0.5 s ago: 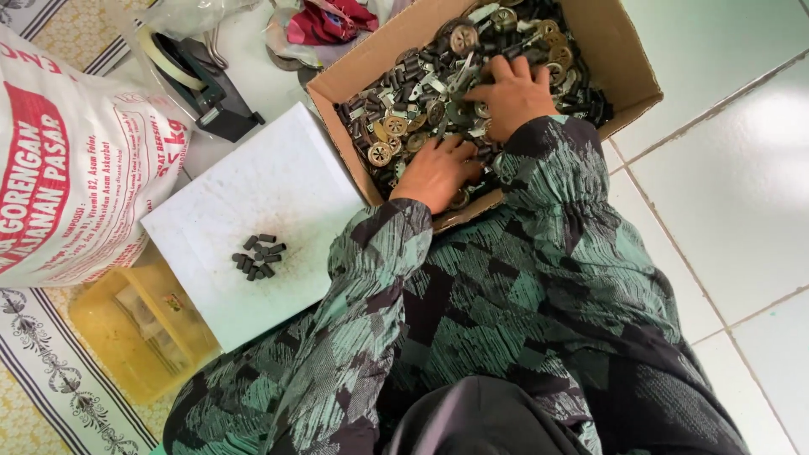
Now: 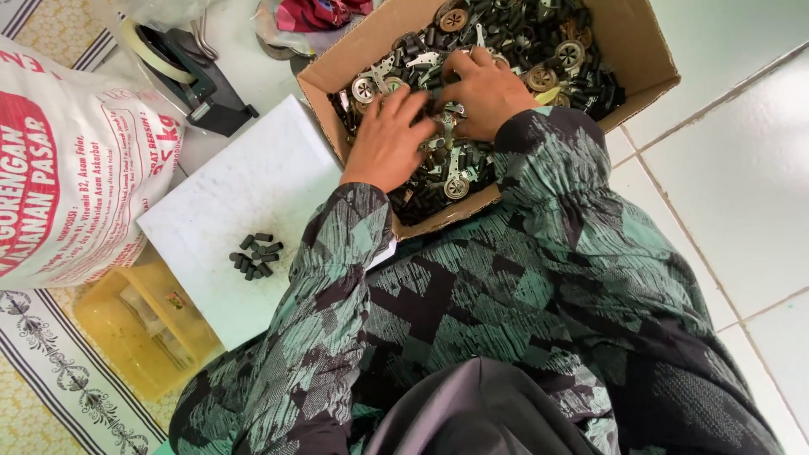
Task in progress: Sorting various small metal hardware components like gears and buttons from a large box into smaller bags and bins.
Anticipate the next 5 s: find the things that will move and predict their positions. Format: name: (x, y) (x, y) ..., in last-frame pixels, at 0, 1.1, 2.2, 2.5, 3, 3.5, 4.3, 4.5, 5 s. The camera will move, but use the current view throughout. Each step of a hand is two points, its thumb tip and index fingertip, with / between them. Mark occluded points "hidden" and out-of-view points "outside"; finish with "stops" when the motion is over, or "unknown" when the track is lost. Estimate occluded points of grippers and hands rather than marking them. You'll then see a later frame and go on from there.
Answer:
small black cylinder: hidden hidden (397, 162) (295, 265) (283, 252) (270, 258) stops
small black cylinder: hidden hidden (185, 281) (197, 300) hidden hidden hidden hidden hidden
left hand: (419, 150)/(430, 132) (421, 131)/(426, 135) (198, 284)/(162, 269) (217, 300)/(182, 288) (244, 291)/(229, 283) (198, 279)/(185, 270) (155, 291)/(148, 279) (136, 318)/(133, 295) (436, 198)/(432, 210)
right hand: (459, 129)/(442, 104) (465, 109)/(472, 121) (389, 178)/(384, 166) (284, 284)/(267, 280) (273, 270)/(260, 265) (258, 277)/(250, 270) (258, 274)/(253, 263) (350, 189)/(344, 179) (455, 187)/(456, 199)

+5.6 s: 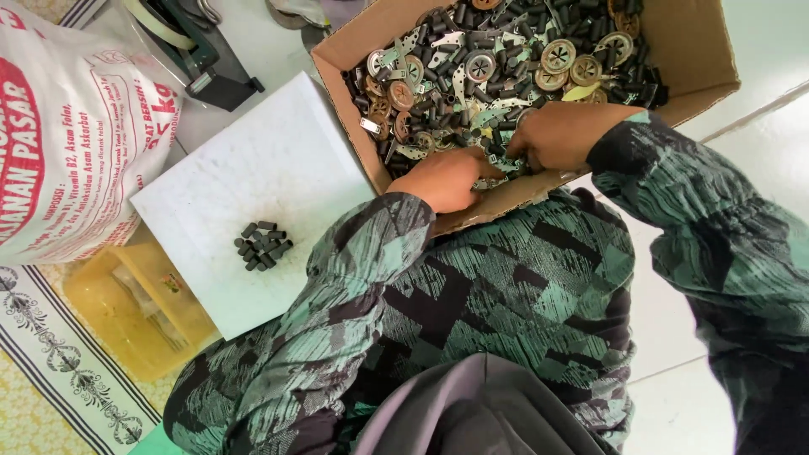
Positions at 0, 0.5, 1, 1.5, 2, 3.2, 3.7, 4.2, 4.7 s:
small black cylinder: hidden hidden hidden hidden hidden hidden (356, 178) (194, 275) (227, 257)
small black cylinder: hidden hidden hidden hidden hidden hidden (498, 70) (277, 271) (216, 271)
left hand: (477, 194)/(502, 176) (418, 108)/(441, 93) (466, 132)/(477, 123) (457, 121)/(475, 114) (447, 119)/(456, 117) (470, 111)/(475, 92) (360, 191)/(345, 163) (203, 278)/(190, 273) (220, 256)/(221, 248)
right hand: (547, 148)/(511, 162) (527, 84)/(493, 59) (518, 102)/(504, 91) (504, 84)/(492, 81) (515, 99)/(502, 83) (498, 90)/(493, 79) (501, 76)/(496, 59) (282, 270)/(264, 267) (224, 271)/(205, 272)

